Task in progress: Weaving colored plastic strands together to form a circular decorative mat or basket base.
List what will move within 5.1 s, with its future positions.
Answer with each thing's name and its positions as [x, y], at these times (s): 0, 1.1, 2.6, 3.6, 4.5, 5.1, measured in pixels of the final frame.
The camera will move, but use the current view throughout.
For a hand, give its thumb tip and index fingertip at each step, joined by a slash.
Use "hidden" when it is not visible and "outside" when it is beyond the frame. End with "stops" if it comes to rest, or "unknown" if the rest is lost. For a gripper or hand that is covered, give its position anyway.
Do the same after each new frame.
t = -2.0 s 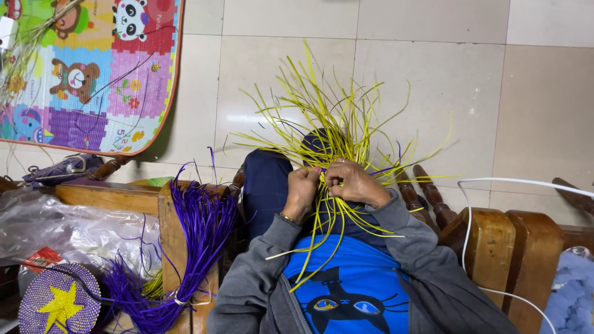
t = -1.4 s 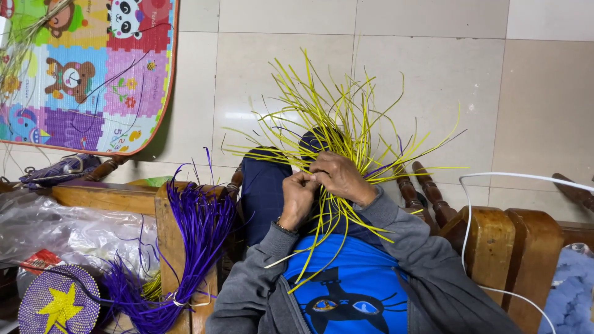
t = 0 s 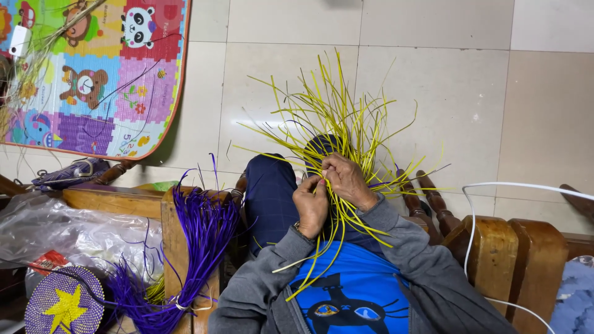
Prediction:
yellow woven mat with loose strands: [342, 173] [336, 174] [340, 170] [339, 166] [334, 182] [335, 183]
tied bundle of purple strands: [195, 263] [195, 263] [195, 263] [195, 263] [205, 278] [208, 293]
left hand: [322, 180]/[323, 176] [314, 175]/[314, 178] [115, 85]/[43, 61] outside [230, 250]/[209, 224] [236, 264]/[236, 244]
right hand: [326, 169]/[321, 170] [312, 199]/[318, 197] [314, 201]/[320, 200] [312, 201]/[314, 200] [295, 224]/[289, 208] [282, 205]/[274, 205]

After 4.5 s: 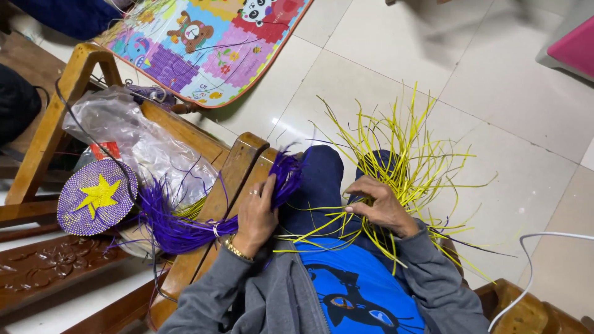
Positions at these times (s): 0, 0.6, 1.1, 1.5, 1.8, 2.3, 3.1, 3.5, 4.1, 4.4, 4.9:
tied bundle of purple strands: [243, 221] [246, 232] [222, 205] [226, 198] [227, 203] stops
single purple strand: hidden [325, 195] [403, 174] [445, 195] [414, 201] [356, 211] [365, 198] [341, 172] [397, 182] [395, 189] [356, 181]
left hand: [273, 208]/[273, 176] [279, 219]/[290, 201] [240, 188]/[241, 164] [262, 187]/[246, 167] [321, 198]/[316, 179] [351, 208]/[351, 210] [347, 234]/[342, 237] [222, 211]/[220, 213] [354, 209]/[363, 211] [349, 209]/[359, 213] [280, 209]/[287, 207]
right hand: [345, 209]/[346, 194] [342, 188]/[335, 185] [519, 157]/[519, 156] [572, 184]/[575, 181] [437, 173]/[421, 169] [360, 203]/[359, 204] [419, 162]/[409, 159] [483, 155]/[481, 148] [366, 203]/[359, 201] [372, 200]/[364, 197] [442, 158]/[433, 155]

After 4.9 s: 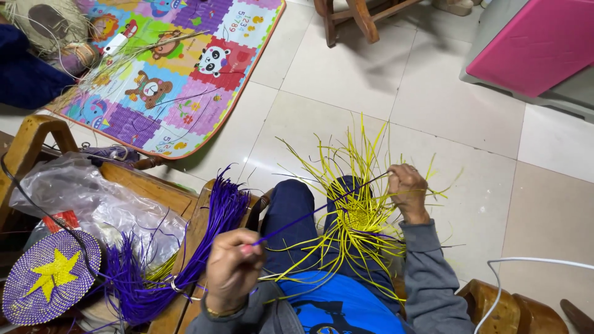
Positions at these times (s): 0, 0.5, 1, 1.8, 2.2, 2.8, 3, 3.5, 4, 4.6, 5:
yellow woven mat with loose strands: [361, 216] [361, 216] [361, 216] [361, 216] [361, 216] [361, 216] [359, 212] [360, 221] [363, 226] [363, 230] [357, 223]
single purple strand: [323, 208] [347, 82] [450, 164] [356, 207] [335, 237] [318, 195] [335, 194] [347, 217] [350, 220] [349, 220] [348, 216]
left hand: [252, 248]/[259, 245] [253, 213]/[254, 206] [339, 223]/[342, 227] [319, 243]/[317, 247] [300, 200]/[313, 193] [315, 198]/[317, 200] [323, 202]/[326, 203] [337, 224]/[336, 224] [342, 224]/[342, 225] [341, 223]/[345, 224] [341, 220]/[345, 220]
right hand: [396, 174]/[388, 172] [443, 165]/[439, 162] [361, 215]/[351, 211] [397, 168]/[390, 170] [387, 189]/[380, 188] [351, 196]/[351, 187] [332, 214]/[344, 199] [346, 246]/[345, 240] [359, 246]/[344, 240] [408, 260]/[378, 259] [353, 221]/[345, 203]

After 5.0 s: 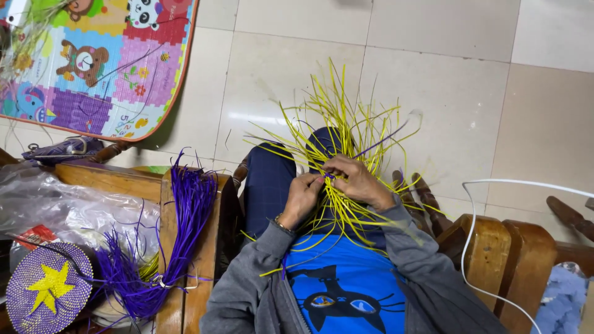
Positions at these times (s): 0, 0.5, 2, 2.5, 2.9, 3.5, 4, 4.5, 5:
right hand: [332, 180]/[320, 163] [326, 175]/[319, 168] [322, 169]/[317, 171] [333, 181]/[331, 189] [323, 196]/[325, 202] [323, 197]/[329, 203] [325, 199]/[330, 201] [338, 171]/[332, 169] [325, 171]/[322, 168]

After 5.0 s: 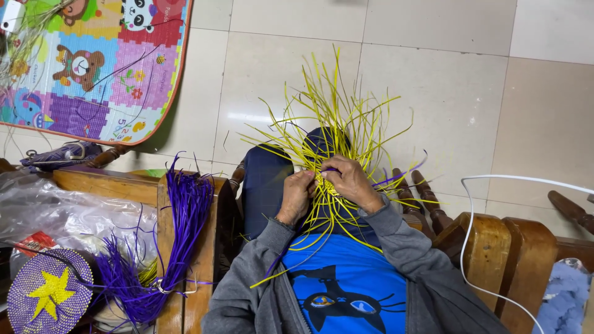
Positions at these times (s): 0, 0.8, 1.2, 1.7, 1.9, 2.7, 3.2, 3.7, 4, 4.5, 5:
left hand: [313, 175]/[317, 176] [316, 177]/[312, 173] [317, 177]/[313, 174] [312, 170]/[313, 169] [313, 175]/[313, 177] [320, 176]/[321, 179] [314, 172]/[315, 183] [315, 174]/[314, 179] [316, 172]/[316, 176] [318, 172]/[321, 178] [324, 168]/[325, 178]
right hand: [323, 171]/[319, 168] [322, 174]/[315, 170] [322, 173]/[314, 169] [319, 182]/[314, 178] [321, 181]/[315, 179] [320, 169]/[315, 169] [326, 180]/[325, 183] [320, 184]/[322, 183] [317, 188]/[309, 185] [336, 165]/[334, 171] [335, 172]/[329, 164]

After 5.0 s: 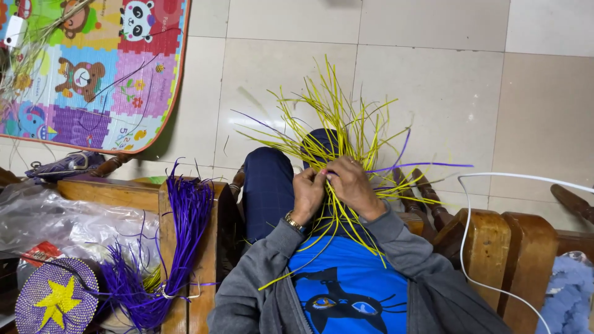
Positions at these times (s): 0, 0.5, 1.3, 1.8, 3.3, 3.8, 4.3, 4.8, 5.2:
left hand: [322, 170]/[322, 180] [322, 169]/[325, 167] [318, 167]/[320, 166] [315, 173]/[313, 178] [321, 180]/[322, 177] [321, 180]/[323, 178] [321, 178]/[323, 178] [321, 179]/[323, 178] [326, 181]/[327, 180]
right hand: [332, 173]/[326, 165] [331, 175]/[327, 174] [332, 172]/[328, 172] [331, 172]/[329, 172] [328, 176]/[326, 177] [327, 178]/[319, 176] [332, 181]/[328, 178] stops

